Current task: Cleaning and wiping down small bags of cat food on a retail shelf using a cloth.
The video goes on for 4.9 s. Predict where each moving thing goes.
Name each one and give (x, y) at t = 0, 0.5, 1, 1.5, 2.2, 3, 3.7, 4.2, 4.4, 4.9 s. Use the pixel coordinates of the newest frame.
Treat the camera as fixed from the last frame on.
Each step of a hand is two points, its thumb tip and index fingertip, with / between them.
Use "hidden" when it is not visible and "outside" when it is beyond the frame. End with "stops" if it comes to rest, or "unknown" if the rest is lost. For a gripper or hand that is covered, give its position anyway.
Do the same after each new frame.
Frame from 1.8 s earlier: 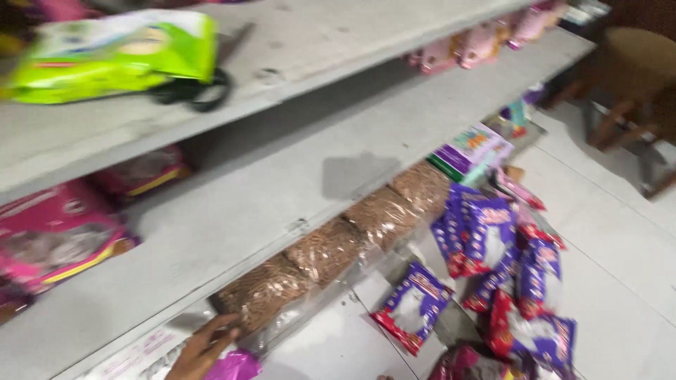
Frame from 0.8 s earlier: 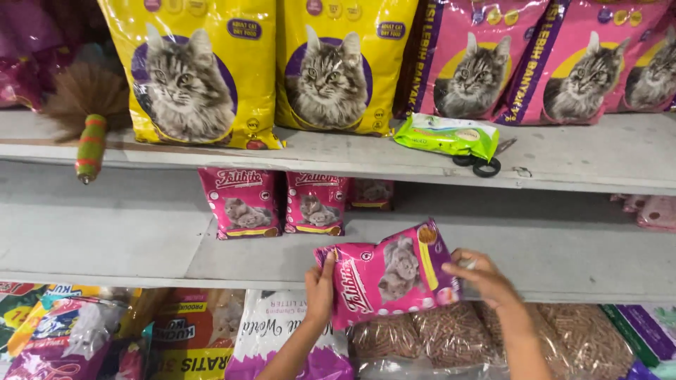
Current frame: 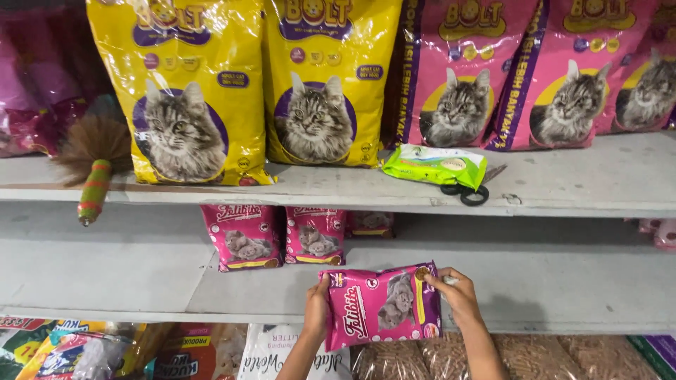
small pink Felibite cat food bag: (380, 306) (378, 298) (364, 289) (364, 285) (362, 290) (364, 287) (369, 286) (362, 287) (362, 292) (366, 295)
white wiping cloth: (449, 281) (440, 278) (417, 265) (350, 289) (401, 275) (353, 277) (315, 279) (317, 298) (332, 270) (371, 250)
left hand: (329, 275)/(337, 289) (320, 277)/(329, 284) (313, 284)/(309, 280) (331, 325)/(332, 332) (332, 328)/(334, 333) (323, 343)/(328, 345) (326, 342)/(333, 342) (325, 337)/(329, 344) (326, 341)/(333, 339) (327, 341)/(334, 340)
right hand: (426, 277)/(433, 278) (434, 264)/(441, 263) (423, 271)/(425, 258) (336, 319)/(348, 290) (375, 297)/(395, 271) (314, 349)/(316, 312) (296, 306)/(302, 280) (315, 329)/(311, 298) (321, 293)/(325, 269) (367, 261)/(369, 248)

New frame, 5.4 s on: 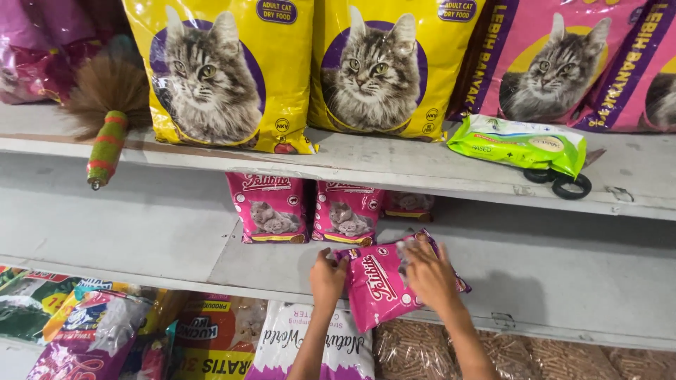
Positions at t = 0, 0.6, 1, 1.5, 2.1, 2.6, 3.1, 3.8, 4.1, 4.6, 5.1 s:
small pink Felibite cat food bag: (397, 280) (438, 233) (435, 292) (428, 293) (432, 285) (430, 290) (424, 292) (426, 292) (421, 292) (429, 291) (428, 291)
white wiping cloth: (407, 246) (458, 246) (539, 268) (465, 258) (427, 318) (453, 280) (460, 271) (451, 284) (468, 263) (441, 280) (439, 279)
left hand: (345, 258)/(330, 251) (434, 210)/(434, 215) (426, 357)/(439, 350) (409, 317)/(406, 324) (407, 322)/(403, 327) (409, 323)/(413, 328) (395, 310)/(401, 319) (392, 313)/(397, 331) (392, 311)/(396, 332) (390, 316)/(385, 333) (367, 242)/(362, 211)
right hand: (409, 265)/(401, 249) (467, 267)/(460, 246) (553, 280)/(541, 271) (459, 273)/(463, 249) (405, 372)/(422, 331) (441, 295)/(447, 273) (450, 284)/(458, 262) (437, 313)/(446, 283) (463, 280)/(468, 258) (438, 315)/(434, 282) (441, 321)/(432, 280)

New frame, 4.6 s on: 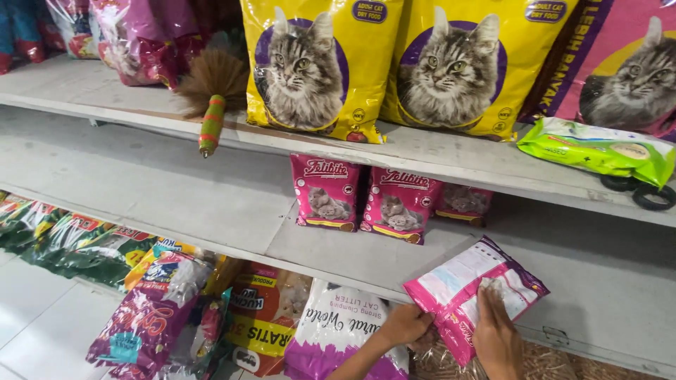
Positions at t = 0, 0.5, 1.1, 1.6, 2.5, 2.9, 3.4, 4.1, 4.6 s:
white wiping cloth: (489, 286) (487, 285) (487, 284) (487, 284) (486, 285) (481, 283) (490, 289) (438, 276) (435, 276)
left hand: (432, 314)/(425, 330) (415, 239)/(413, 207) (409, 216)/(410, 186) (407, 214)/(411, 182) (395, 233)/(403, 196) (407, 251)/(407, 226) (427, 314)/(424, 325) (421, 304)/(426, 314) (418, 306)/(424, 312)
right hand: (483, 321)/(482, 287) (486, 327)/(480, 285) (482, 319)/(479, 287) (478, 320)/(481, 287) (484, 325)/(476, 287) (486, 320)/(474, 284) (508, 326)/(477, 288) (454, 316)/(429, 278) (454, 315)/(426, 277)

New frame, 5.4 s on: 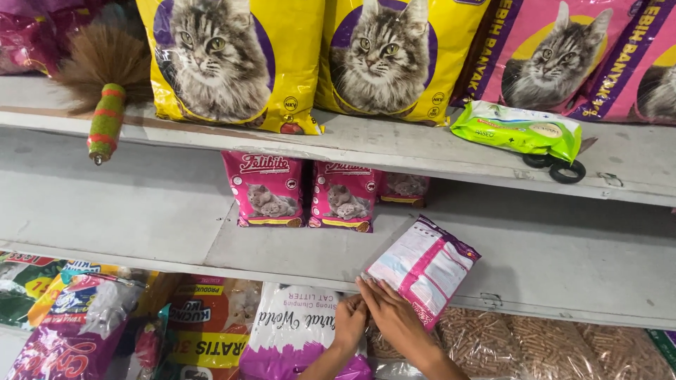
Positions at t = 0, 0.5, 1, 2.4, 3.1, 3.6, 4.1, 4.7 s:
white wiping cloth: (367, 279) (412, 225) (376, 266) (424, 221) (468, 251) (465, 247) (449, 290) (414, 311)
left hand: (366, 305)/(374, 308) (370, 302)/(374, 300) (371, 302)/(376, 303) (436, 274)/(430, 242) (434, 276)/(431, 251) (434, 277)/(431, 251) (437, 274)/(431, 246) (394, 273)/(401, 261)
right hand: (386, 309)/(358, 279) (428, 247)/(400, 230) (402, 296)/(367, 268) (437, 242)/(419, 224) (483, 273)/(464, 256) (468, 268)/(459, 244) (451, 335)/(448, 291) (416, 336)/(409, 320)

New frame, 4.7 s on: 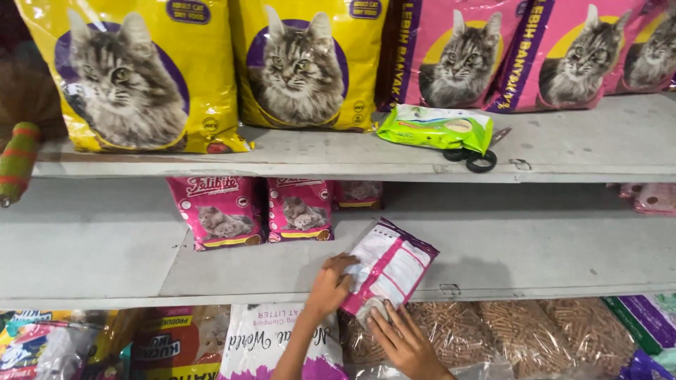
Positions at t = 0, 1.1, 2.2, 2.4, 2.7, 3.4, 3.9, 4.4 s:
small pink Felibite cat food bag: (386, 272) (389, 249) (375, 228) (391, 220) (377, 199) (361, 202) stops
white wiping cloth: (375, 310) (459, 211) hidden hidden hidden (407, 195) hidden hidden
left hand: (353, 276)/(360, 263) (351, 200)/(353, 199) (337, 268)/(331, 239) (351, 255)/(346, 220) (314, 239)/(309, 200) (311, 204)/(295, 178) (303, 190)/(296, 163) (316, 207)/(309, 184)
right hand: (380, 335)/(370, 320) (437, 210)/(433, 206) (382, 265)/(401, 240) (394, 246)/(410, 225) (389, 212)/(409, 198) (410, 200)/(409, 196) (306, 236)/(318, 231) (311, 240)/(320, 229)

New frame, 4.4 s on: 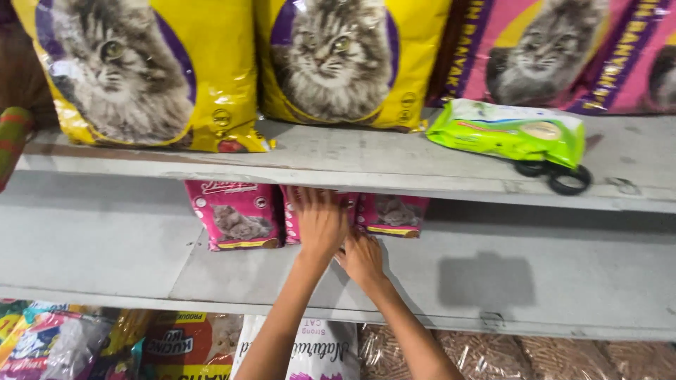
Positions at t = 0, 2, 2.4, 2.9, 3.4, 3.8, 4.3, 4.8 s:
small pink Felibite cat food bag: hidden hidden (472, 288) (389, 303) (388, 312) (388, 315) (387, 306) (381, 312)
white wiping cloth: hidden hidden hidden hidden (472, 278) (448, 290) (351, 317) (405, 256)
left hand: (342, 214)/(336, 188) (340, 267)/(339, 253) (372, 291)/(404, 304) (337, 289)/(328, 267) (409, 351)/(398, 298) (353, 312)/(358, 289) (315, 291)/(309, 294) (312, 294)/(311, 297)
right hand: (335, 251)/(345, 239) outside (482, 342)/(500, 303) (435, 334)/(436, 345) (474, 286)/(494, 253) (419, 298)/(419, 274) (328, 356)/(332, 320) (383, 270)/(398, 248)

